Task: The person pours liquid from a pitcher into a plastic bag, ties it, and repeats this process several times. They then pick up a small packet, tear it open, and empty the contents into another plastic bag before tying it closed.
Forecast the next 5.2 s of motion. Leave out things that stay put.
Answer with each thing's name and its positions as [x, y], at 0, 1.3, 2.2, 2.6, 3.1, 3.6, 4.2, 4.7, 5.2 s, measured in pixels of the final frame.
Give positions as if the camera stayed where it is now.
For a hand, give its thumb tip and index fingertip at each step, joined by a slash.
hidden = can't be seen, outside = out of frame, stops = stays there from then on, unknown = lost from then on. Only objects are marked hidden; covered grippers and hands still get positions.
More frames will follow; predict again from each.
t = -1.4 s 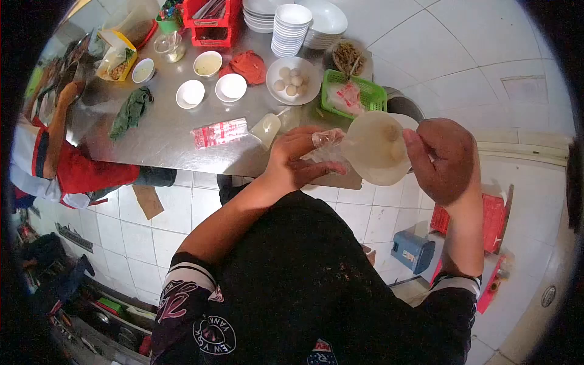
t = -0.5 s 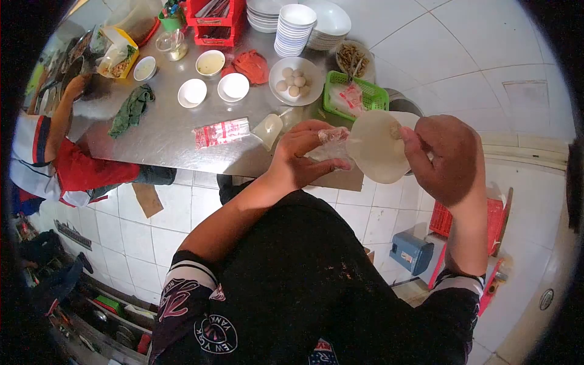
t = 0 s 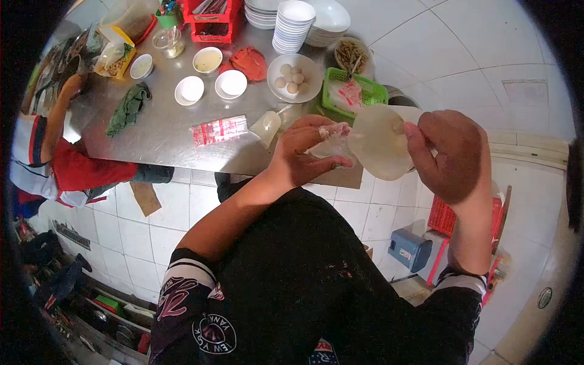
translucent plastic pitcher: [382, 141] [375, 146] [369, 153] [373, 156] [386, 154] [411, 142] [416, 149] hidden hidden
clear plastic bag of broth: [332, 145] [331, 147] [329, 153] [333, 154] [343, 154] [365, 143] [325, 103] [304, 139] [330, 137]
left hand: [345, 165]/[343, 127] [348, 166]/[345, 130] [346, 169]/[345, 139] [349, 170]/[348, 140] [359, 171]/[359, 143] [380, 158]/[380, 135] [322, 97]/[321, 74] [300, 142]/[293, 124] [323, 144]/[313, 128]
right hand: [410, 126]/[431, 142] [401, 130]/[421, 143] [395, 137]/[417, 151] [398, 141]/[418, 153] [409, 142]/[427, 154] [436, 130]/[443, 144] [424, 155]/[420, 157] [385, 139]/[387, 136] [389, 137]/[389, 134]

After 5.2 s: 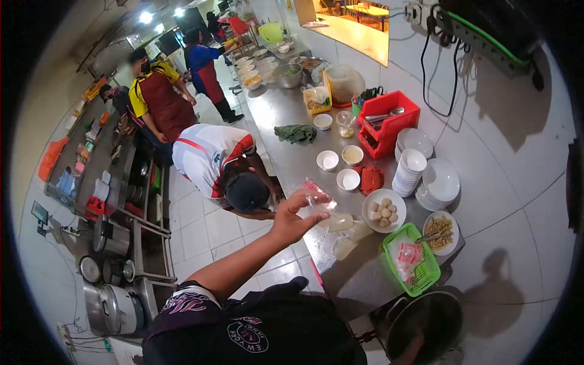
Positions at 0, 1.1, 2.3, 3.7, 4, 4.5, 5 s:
translucent plastic pitcher: hidden [360, 344] [297, 273] [371, 296] [379, 283] stops
clear plastic bag of broth: [330, 217] [303, 265] [290, 251] [313, 223] [301, 205] [275, 220] [237, 211]
left hand: [324, 217]/[326, 201] [299, 278]/[315, 267] [289, 268]/[301, 250] [323, 223]/[318, 213] [300, 186]/[300, 176] [271, 212]/[270, 205] [238, 213]/[238, 210]
right hand: [415, 330]/[420, 329] outside [328, 299]/[321, 305] [385, 315]/[378, 314] [384, 300]/[379, 299] [282, 245]/[293, 226] [241, 215]/[244, 209]

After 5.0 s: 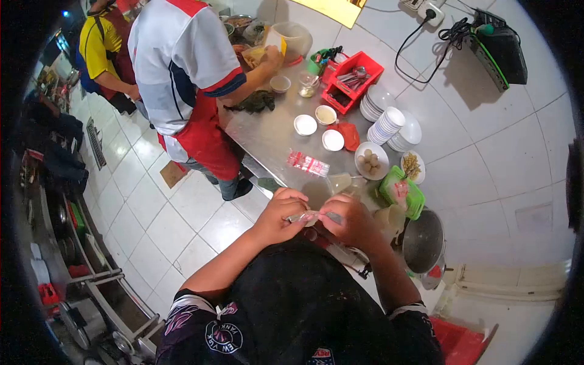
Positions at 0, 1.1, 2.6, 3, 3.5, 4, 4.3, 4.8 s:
clear plastic bag of broth: [308, 217] [330, 191] [341, 144] [347, 152] [363, 139] [356, 149] [351, 153] [346, 160]
left hand: [309, 219]/[306, 216] [318, 190]/[332, 187] [336, 144]/[353, 135] [340, 153]/[356, 150] [351, 138]/[360, 142] [349, 150]/[358, 145] [348, 156]/[355, 151] [336, 154]/[337, 152]
right hand: [323, 219]/[323, 211] [346, 189]/[345, 183] [359, 144]/[359, 141] [362, 146]/[362, 141] [385, 136]/[386, 137] [363, 137]/[366, 134] [354, 147]/[359, 141] [349, 137]/[352, 134]

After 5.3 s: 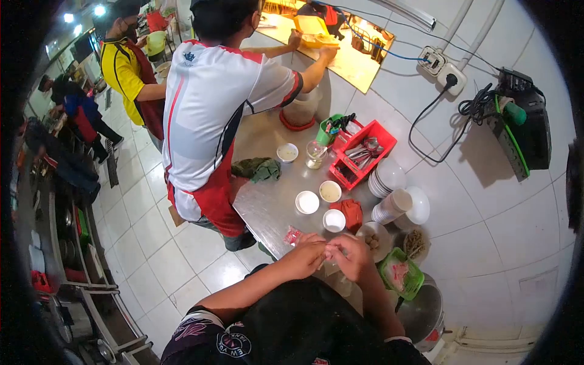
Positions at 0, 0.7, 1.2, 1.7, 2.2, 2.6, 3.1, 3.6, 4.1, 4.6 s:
clear plastic bag of broth: [330, 263] [333, 259] [338, 260] [348, 247] [342, 245] [350, 248] [355, 241] [361, 244] [405, 253] [383, 299]
left hand: [326, 255]/[327, 254] [330, 257]/[331, 255] [334, 256]/[339, 251] [339, 251]/[344, 248] [334, 249]/[335, 253] [342, 244]/[351, 251] [352, 244]/[357, 250] [357, 248]/[354, 258] [401, 244]/[400, 240] [397, 296]/[392, 299]
right hand: [329, 249]/[330, 247] [342, 248]/[338, 247] [338, 249]/[335, 238] [344, 249]/[339, 237] [352, 252]/[349, 245] [353, 261]/[351, 251] [353, 262]/[355, 254] [363, 254]/[365, 251] [409, 256]/[422, 247] [398, 312]/[401, 312]

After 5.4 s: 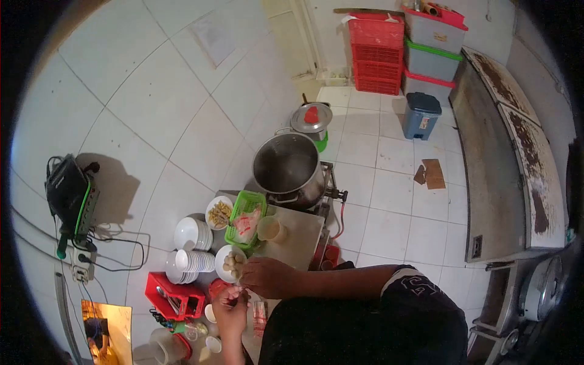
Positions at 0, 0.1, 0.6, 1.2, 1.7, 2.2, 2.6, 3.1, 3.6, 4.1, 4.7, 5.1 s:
clear plastic bag of broth: [237, 289] [234, 290] [240, 288] [247, 285] [241, 294] [232, 303] [233, 305] [254, 283] [250, 291] [245, 342] [229, 354] [220, 353]
metal tongs: [227, 219] [227, 219] [227, 219] [227, 219] [227, 219] [227, 219] [227, 219] [227, 219] [227, 219] [208, 231] [181, 249] [166, 358]
left hand: [245, 294]/[245, 289] [239, 292]/[238, 290] [235, 292]/[232, 287] [244, 293]/[239, 285] [240, 298]/[232, 294] [232, 306]/[225, 299] [235, 308]/[230, 305] [252, 287]/[248, 284] [254, 299]/[252, 298] [251, 348]/[249, 348] [233, 356]/[233, 355] [224, 356]/[224, 355]
right hand: [251, 291]/[250, 286] [247, 292]/[247, 287] [243, 289]/[243, 285] [240, 281]/[237, 275] [237, 292]/[235, 286] [234, 298]/[228, 296] [232, 302]/[226, 301] [257, 283]/[252, 279] [232, 268]/[235, 266] [222, 225]/[218, 219] [190, 233]/[194, 230] [164, 349]/[162, 348]

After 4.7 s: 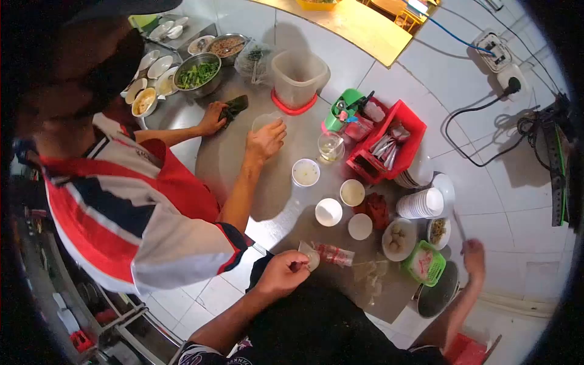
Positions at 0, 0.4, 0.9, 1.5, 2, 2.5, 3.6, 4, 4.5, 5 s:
clear plastic bag of broth: [309, 256] [306, 228] [291, 205] [283, 200] [276, 198] [278, 197] [274, 197] [275, 196] [279, 198] [290, 234]
metal tongs: [462, 233] [296, 91] [272, 123] [283, 112] [323, 0] [328, 3] [287, 110] outside [410, 155] [425, 294]
meatball: hidden hidden hidden hidden hidden hidden [271, 106] outside hidden hidden
left hand: [307, 268]/[306, 264] [304, 242]/[303, 236] [290, 219]/[290, 213] [280, 212]/[278, 208] [272, 209]/[272, 206] [274, 208]/[273, 205] [270, 210]/[270, 205] [272, 207]/[271, 203] [273, 206]/[273, 203] [280, 231]/[282, 230]
right hand: [465, 244]/[464, 247] [315, 93]/[318, 89] [282, 119]/[282, 117] [296, 112]/[299, 109] [340, 3]/[344, 7] [341, 7]/[344, 8] [301, 109]/[305, 106] outside/[347, 6] [348, 5]/[357, 8] [429, 302]/[426, 301]

